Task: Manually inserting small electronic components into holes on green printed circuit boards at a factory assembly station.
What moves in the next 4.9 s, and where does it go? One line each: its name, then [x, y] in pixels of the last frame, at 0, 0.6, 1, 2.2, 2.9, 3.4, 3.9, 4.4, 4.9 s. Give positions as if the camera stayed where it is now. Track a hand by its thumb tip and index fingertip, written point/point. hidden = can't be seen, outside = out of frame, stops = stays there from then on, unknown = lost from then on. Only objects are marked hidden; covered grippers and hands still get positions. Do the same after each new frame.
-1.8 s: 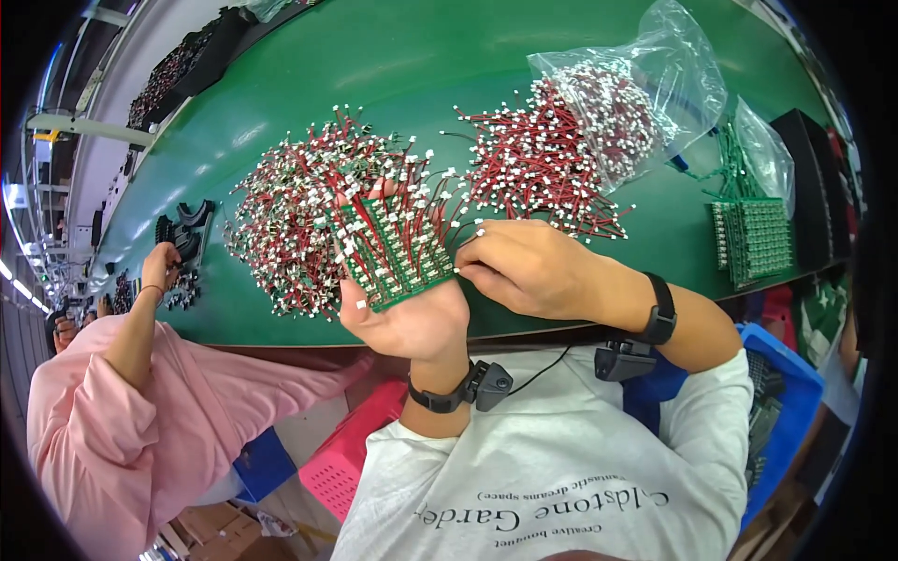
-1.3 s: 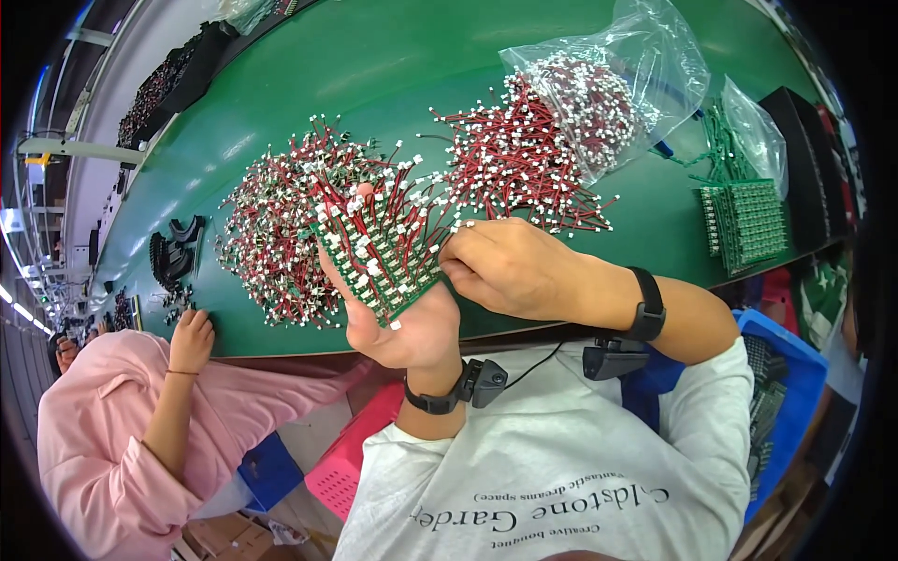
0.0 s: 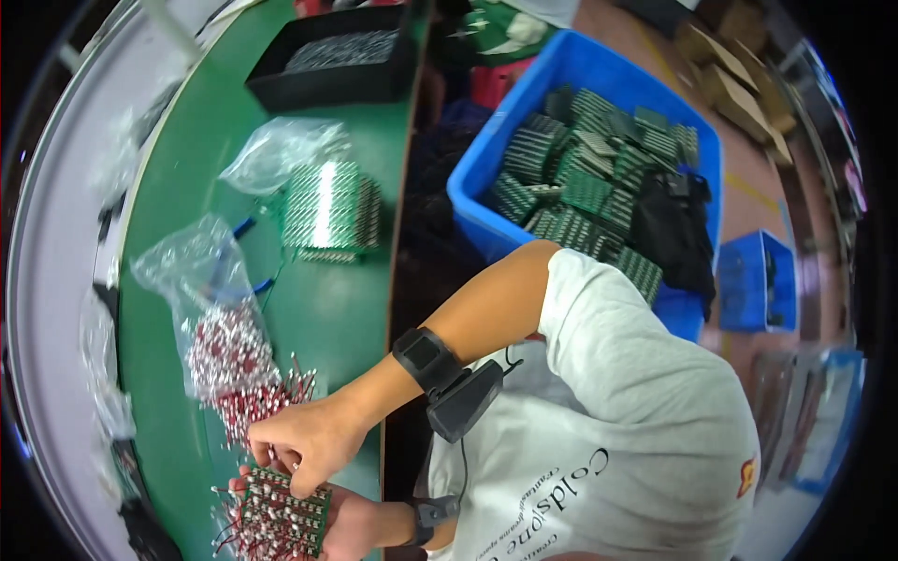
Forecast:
green circuit board full of red wires: [285, 515] [375, 365] [395, 95] [485, 82] hidden hidden hidden hidden hidden
green circuit board with white sockets: [323, 206] [323, 206] [323, 206] [323, 206] [323, 206] [323, 206] [313, 224] [265, 225] [327, 543]
left hand: [290, 560]/[240, 507] [360, 444]/[340, 381] [401, 414]/[384, 358] [418, 411]/[408, 368] [397, 407]/[391, 363] [420, 403]/[406, 358] [438, 439]/[422, 394] [422, 487]/[386, 438] outside/[283, 527]
right hand: [308, 492]/[276, 464] [381, 353]/[353, 321] [416, 90]/[413, 85] [484, 66]/[495, 72] [456, 107]/[462, 105] [411, 102]/[425, 94] [319, 257]/[288, 183] [287, 281]/[233, 197] [351, 520]/[277, 526]

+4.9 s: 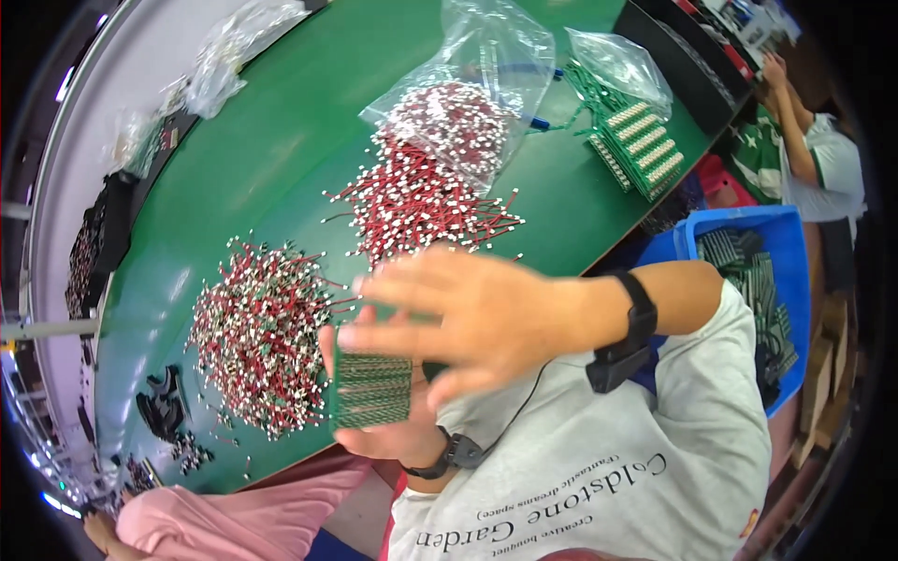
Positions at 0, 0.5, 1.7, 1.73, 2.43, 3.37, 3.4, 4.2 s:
green circuit board with white sockets: [373, 383] [363, 344] [381, 332] [380, 327] [362, 318] [375, 323] [374, 323] [385, 321]
red wire with white connectors: hidden hidden [326, 289] [324, 287] [365, 271] stops
left hand: [331, 443]/[321, 326] [309, 382]/[323, 302] [379, 360]/[324, 300] [403, 349]/[321, 303] [355, 354]/[322, 283] [387, 328]/[335, 280] [389, 328]/[336, 280] [407, 329]/[348, 283]
right hand: [431, 380]/[359, 325] [384, 256]/[371, 250] [384, 296]/[375, 299] [388, 307]/[379, 310] [362, 274]/[357, 280] [381, 268]/[371, 262] [380, 269]/[371, 263] [382, 275]/[379, 264]

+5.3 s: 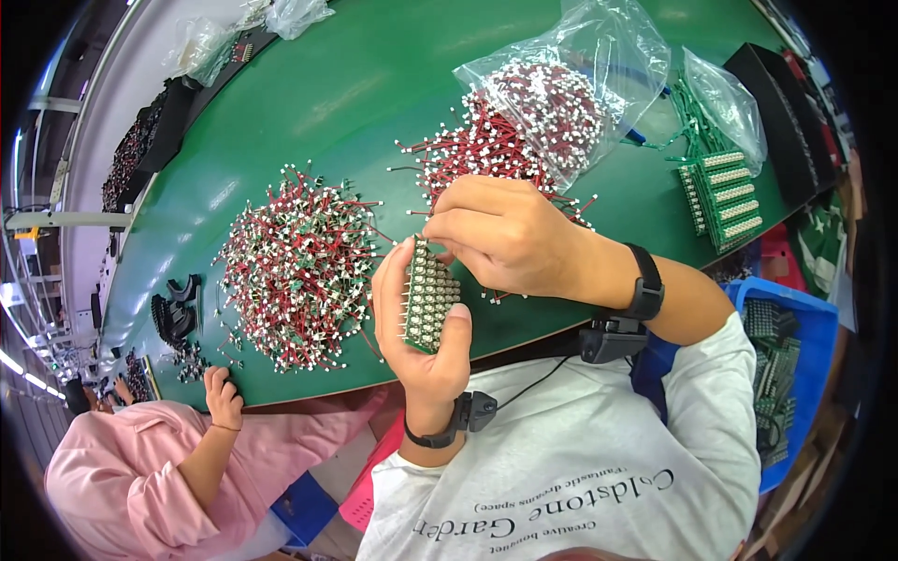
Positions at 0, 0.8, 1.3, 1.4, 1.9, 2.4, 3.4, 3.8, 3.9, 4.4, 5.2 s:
green circuit board with white sockets: [431, 295] [428, 298] [425, 298] [425, 299] [432, 295] [365, 314] [409, 290] [427, 289] [430, 286] [431, 292] [375, 301]
red wire with white connectors: [425, 233] [422, 239] [422, 240] [422, 240] [426, 237] [349, 246] [406, 221] hidden hidden hidden hidden
red wire with white connectors: hidden hidden hidden hidden hidden [442, 236] [416, 264] [423, 241] [427, 240] [430, 247] [372, 244]
left hand: [457, 312]/[409, 247] [454, 314]/[406, 253] [445, 311]/[395, 252] [448, 311]/[397, 251] [451, 307]/[405, 245] [371, 321]/[325, 263] [424, 294]/[375, 239] [445, 297]/[390, 242] [449, 297]/[394, 241] [454, 302]/[408, 251] [390, 307]/[333, 255]
right hand: [446, 246]/[434, 232] [444, 252]/[437, 242] [440, 249]/[433, 242] [439, 247]/[432, 240] [439, 241]/[437, 237] [466, 239]/[451, 236] [433, 259]/[415, 247] [431, 247]/[430, 236] [433, 246]/[432, 235] [442, 257]/[442, 248] [446, 248]/[444, 235]

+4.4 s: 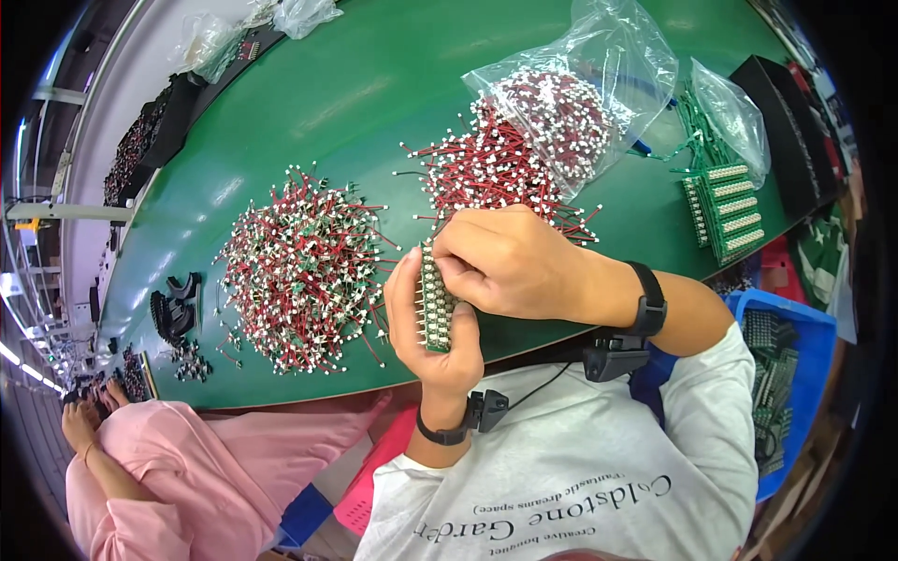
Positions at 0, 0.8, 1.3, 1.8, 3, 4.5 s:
green circuit board with white sockets: [435, 297] [379, 305] [386, 299] [404, 300] [422, 301] [411, 301]
red wire with white connectors: [436, 252] [377, 248] [383, 241] [407, 239] hidden hidden
red wire with white connectors: hidden [440, 246] [425, 241] [412, 287] [423, 261] hidden
left hand: [457, 308]/[414, 256] [394, 312]/[338, 258] [396, 302]/[347, 252] [421, 302]/[365, 257] [439, 312]/[399, 259] [436, 304]/[365, 261]
right hand: [447, 263]/[448, 254] [451, 254]/[449, 241] [436, 237]/[434, 226] [424, 287]/[422, 280] [438, 267]/[445, 262] [437, 288]/[432, 278]

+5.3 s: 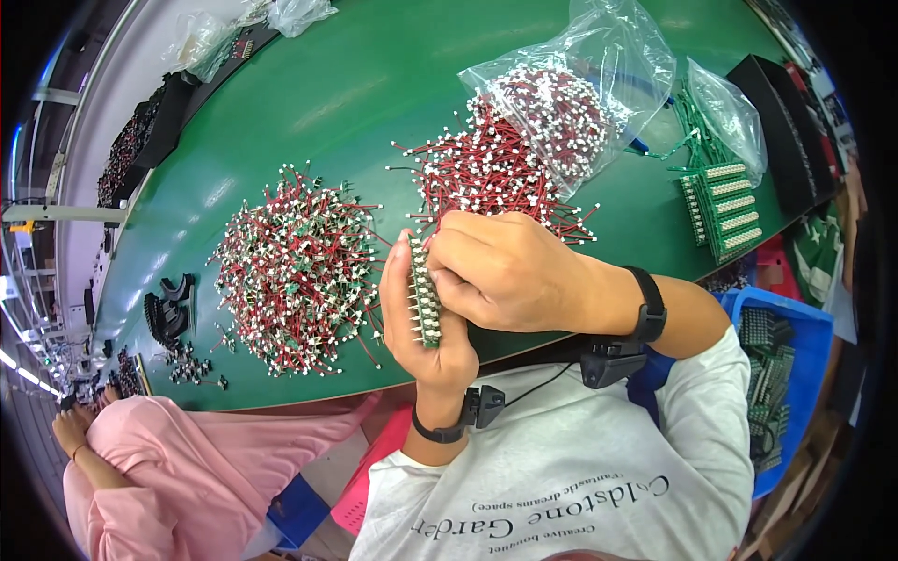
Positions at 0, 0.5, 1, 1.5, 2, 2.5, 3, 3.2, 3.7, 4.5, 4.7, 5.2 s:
green circuit board with white sockets: [424, 290] [430, 293] [370, 302] [374, 305] [395, 289] [411, 282] [415, 285] [415, 287] [381, 295] [380, 290] [384, 287] [399, 290]
red wire with white connectors: hidden hidden [433, 235] [421, 223] [413, 266] [419, 267] [423, 269] [425, 259] hidden hidden hidden hidden
red wire with white connectors: hidden hidden hidden hidden hidden hidden hidden hidden [411, 238] [412, 268] [402, 284] [409, 290]
left hand: [439, 289]/[396, 246] [441, 301]/[402, 245] [387, 311]/[324, 260] [390, 312]/[329, 259] [411, 296]/[351, 247] [435, 285]/[379, 239] [432, 283]/[384, 240] [428, 294]/[388, 242] [400, 303]/[342, 254] [392, 297]/[333, 254] [405, 291]/[352, 253] [418, 290]/[368, 253]
right hand: [448, 275]/[449, 267] [447, 265]/[451, 258] [460, 238]/[445, 225] [443, 226]/[437, 217] [431, 268]/[419, 255] [431, 276]/[430, 266] [433, 276]/[438, 268] [435, 270]/[443, 259] [429, 250]/[425, 235] [426, 277]/[410, 262] [422, 296]/[408, 279] [420, 293]/[418, 276]

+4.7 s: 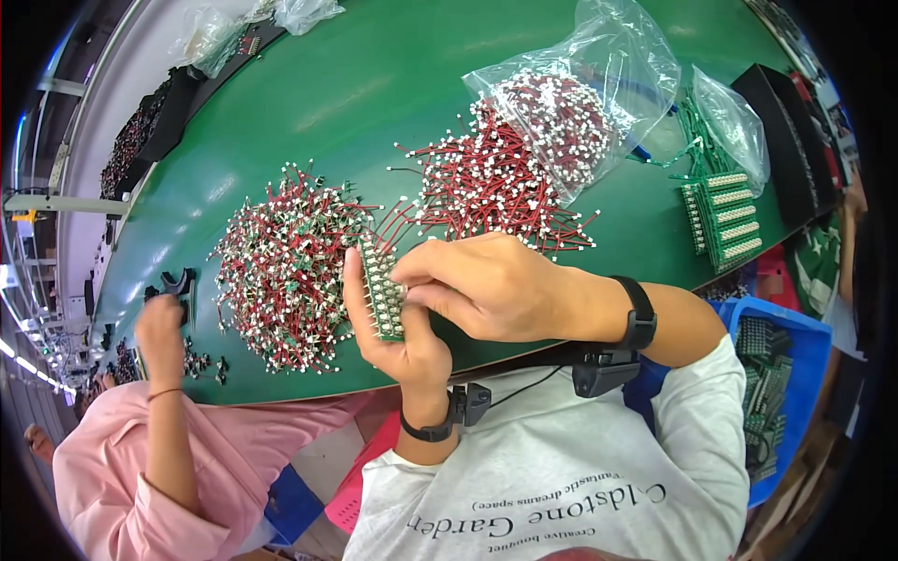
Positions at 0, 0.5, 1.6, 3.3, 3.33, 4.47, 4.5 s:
green circuit board with white sockets: [383, 288] [397, 291] [405, 290] [351, 320] [349, 323] [391, 276] [391, 277]
red wire with white connectors: hidden hidden hidden [413, 214] [414, 211] [438, 226] [438, 229]
left hand: [404, 292]/[352, 253] [416, 291]/[367, 253] [426, 292]/[375, 252] [364, 328]/[311, 276] [361, 330]/[309, 278] [402, 285]/[348, 230] [402, 284]/[348, 230]
right hand: [420, 298]/[406, 281] [418, 295]/[416, 278] [426, 293]/[431, 284] [418, 205]/[416, 197] [420, 199]/[418, 192] [453, 228]/[449, 216] [454, 230]/[450, 217]

